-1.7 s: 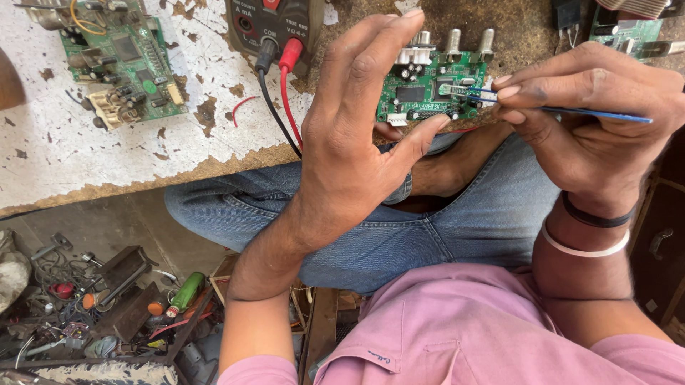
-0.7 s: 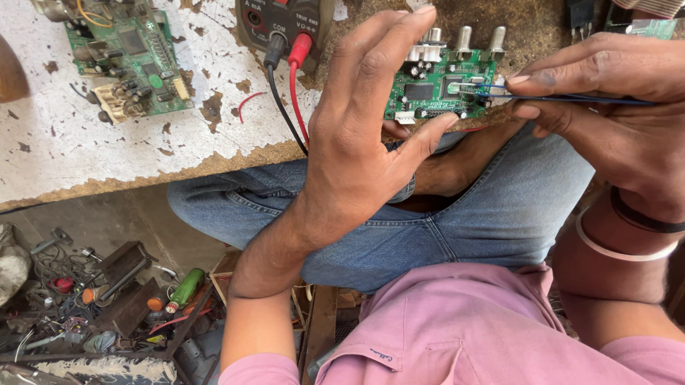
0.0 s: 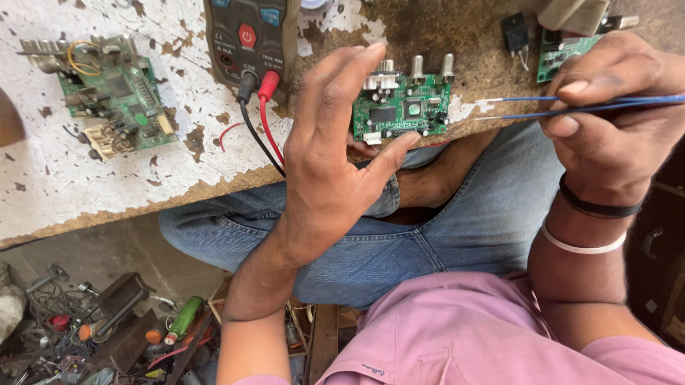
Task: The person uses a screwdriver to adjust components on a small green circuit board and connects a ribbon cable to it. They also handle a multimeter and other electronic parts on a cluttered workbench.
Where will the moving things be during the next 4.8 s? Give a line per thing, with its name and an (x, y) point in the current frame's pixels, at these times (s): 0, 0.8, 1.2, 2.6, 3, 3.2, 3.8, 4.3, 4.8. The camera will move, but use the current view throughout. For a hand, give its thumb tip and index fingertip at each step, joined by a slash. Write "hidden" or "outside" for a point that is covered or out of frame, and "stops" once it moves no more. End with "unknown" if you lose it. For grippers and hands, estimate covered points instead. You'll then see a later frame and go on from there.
small green circuit board with silver connectors: (404, 105) (402, 109) (403, 112) (405, 110) (404, 110) (404, 113) (410, 119) (406, 115) (408, 113)
blue tweezers: (583, 106) (527, 125) (524, 135) (555, 120) (549, 120) (547, 122) (540, 125) (540, 118) (543, 118)
right hand: (550, 116)/(568, 93) (485, 129)/(497, 115) (479, 136)/(493, 124) (511, 124)/(516, 111) (504, 122)/(512, 114) (500, 126)/(512, 117) (505, 135)/(510, 127) (506, 127)/(514, 117) (498, 127)/(514, 118)

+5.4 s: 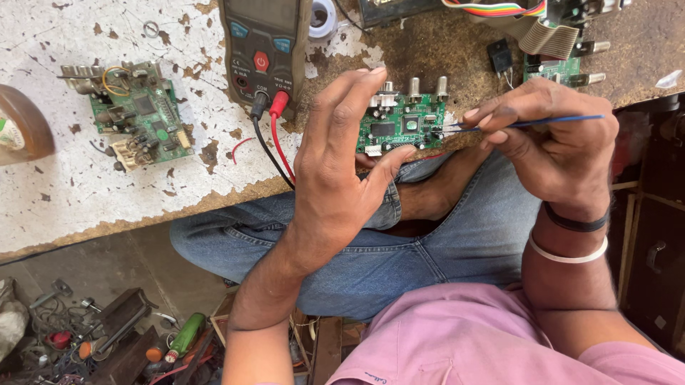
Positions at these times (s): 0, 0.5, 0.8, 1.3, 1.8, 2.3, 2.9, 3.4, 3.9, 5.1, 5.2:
blue tweezers: (520, 124) (520, 100) (529, 99) (533, 121) (502, 131) (496, 130) (495, 132) (496, 133) (506, 134) (495, 140) (494, 140)
left hand: (410, 152)/(375, 82) (409, 151)/(376, 83) (409, 152)/(378, 84) (408, 151)/(374, 84) (410, 152)/(387, 103) (410, 152)/(407, 125) (409, 156)/(412, 135) (409, 153)/(411, 135) (409, 153)/(411, 135) (408, 154)/(391, 142) (407, 154)/(391, 142)
right hand: (480, 130)/(489, 120) (489, 103)/(495, 89) (500, 103)/(506, 86) (489, 133)/(500, 117) (463, 135)/(471, 123) (457, 129)/(467, 121) (457, 131)/(467, 123) (457, 131)/(466, 121) (459, 135)/(466, 127) stops

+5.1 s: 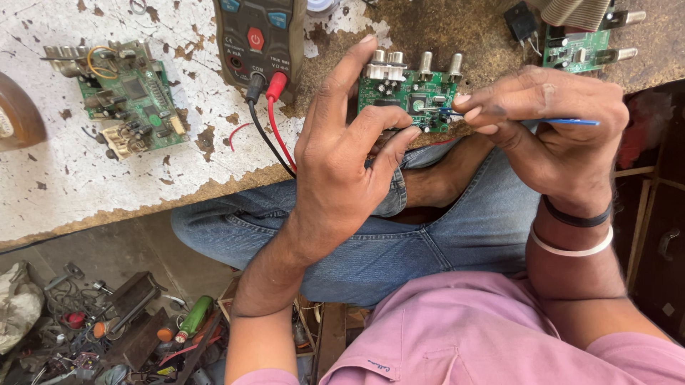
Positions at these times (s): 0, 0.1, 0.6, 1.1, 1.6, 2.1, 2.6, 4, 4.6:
blue tweezers: (514, 119) (513, 119) (514, 119) (513, 118) (513, 117) (517, 116) (514, 107) (567, 84) (572, 63)
tiny round green sticker: (418, 105) (418, 105) (418, 105) (418, 105) (418, 105) (418, 105) (418, 105) (456, 68) (464, 43)
left hand: (416, 135)/(398, 122) (416, 136)/(398, 122) (417, 135)/(399, 121) (418, 134)/(400, 120) (416, 134)/(398, 120) (415, 136)/(395, 124) (415, 133)/(397, 117) (419, 137)/(404, 108) (419, 138)/(416, 95)
right hand: (469, 117)/(477, 109) (469, 116)/(478, 107) (467, 116)/(476, 109) (469, 115)/(477, 108) (468, 116)/(478, 107) (474, 117)/(483, 108) (473, 108)/(485, 97) (524, 86)/(539, 55) (534, 60)/(551, 38)

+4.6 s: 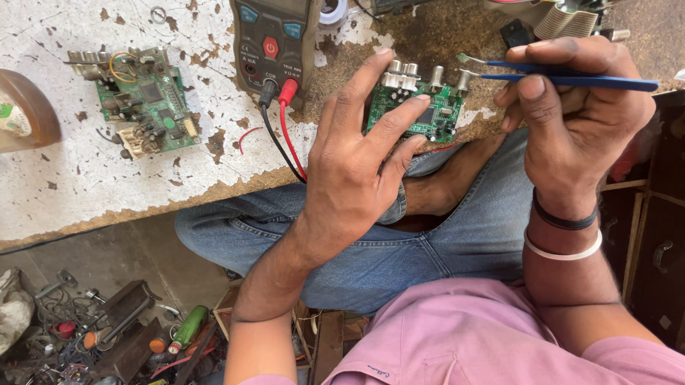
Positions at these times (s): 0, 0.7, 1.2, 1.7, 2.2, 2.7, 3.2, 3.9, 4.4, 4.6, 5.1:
small green circuit board with silver connectors: (417, 108) (413, 102) (419, 107) (422, 108) (433, 109) (442, 109) (449, 116) (447, 116) (447, 119) (441, 123) (435, 116)
blue tweezers: (562, 77) (542, 139) (611, 93) (507, 151) (546, 134) (527, 135) (541, 108) (539, 103) (537, 110) (530, 109) (525, 92)
tiny round green sticker: (462, 58) (438, 137) hidden hidden hidden hidden hidden hidden hidden hidden hidden
left hand: (421, 145)/(419, 104) (436, 146)/(420, 99) (411, 132)/(402, 124) (393, 123)/(385, 126) (396, 127)/(393, 114) (384, 121)/(386, 111) (401, 119)/(390, 108) (391, 118)/(360, 68) (403, 120)/(389, 97) (414, 127)/(395, 94) (416, 128)/(396, 83)
right hand: (527, 74)/(542, 55) (512, 150)/(514, 121) (535, 113)/(541, 96) (439, 138)/(458, 123) (469, 117)/(491, 98) (454, 134)/(476, 99) (484, 100)/(486, 100) (462, 112)/(488, 91) (460, 118)/(488, 96) (455, 117)/(480, 95) (456, 105)/(474, 85)

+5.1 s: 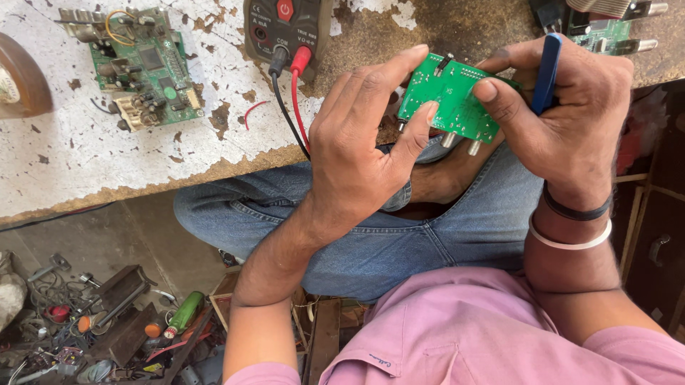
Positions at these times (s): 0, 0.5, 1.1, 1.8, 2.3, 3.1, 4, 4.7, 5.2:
small green circuit board with silver connectors: (449, 98) (457, 109) (473, 113) (461, 64) (458, 72) (501, 66) stops
blue tweezers: (546, 75) (562, 84) (558, 101) outside stops
green circuit board with grey ribbon cable: (600, 32) (600, 32) (600, 32) (600, 32) (600, 32) (600, 32) outside outside outside
left hand: (435, 106)/(417, 54) (434, 120)/(422, 85) (438, 134)/(418, 120) (421, 117)/(418, 108) (412, 118)/(409, 106) (407, 121)/(418, 113) outside outside outside
right hand: (475, 85)/(495, 64) (479, 113)/(505, 71) (482, 123)/(498, 89) outside outside (623, 6)/outside (625, 30)/outside (617, 21)/outside (594, 31)/outside

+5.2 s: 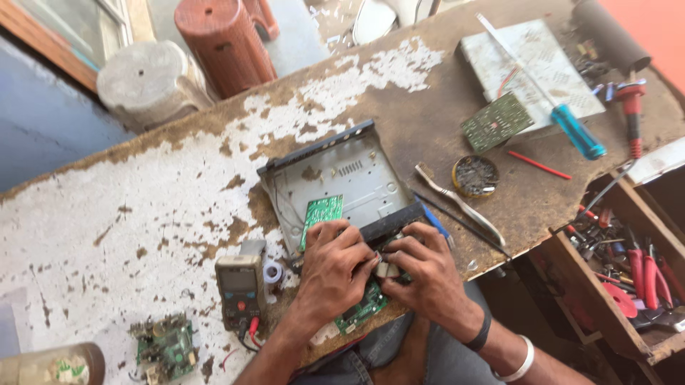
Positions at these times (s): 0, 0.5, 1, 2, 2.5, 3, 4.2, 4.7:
green and orange power board with rainbow cable: (322, 216) (317, 207) (310, 200) (323, 227) (310, 229) (286, 252) (291, 313) (293, 300)
green circuit board with grey ribbon cable: (400, 259) hidden hidden (421, 240) (417, 235) (434, 225) (428, 224) (428, 224)
left hand: (376, 263)/(371, 261) (369, 265)/(365, 260) (368, 247)/(363, 238) (332, 243)/(326, 235) (284, 244)/(288, 237) (240, 251)/(247, 242) (313, 362)/(306, 354) (332, 334)/(331, 331)
right hand: (388, 281)/(388, 260) (382, 279)/(384, 257) (381, 271)/(384, 253) (401, 254)/(401, 239) (408, 250)/(409, 237) (433, 245)/(435, 239) (391, 306)/(390, 287) (361, 319)/(352, 306)

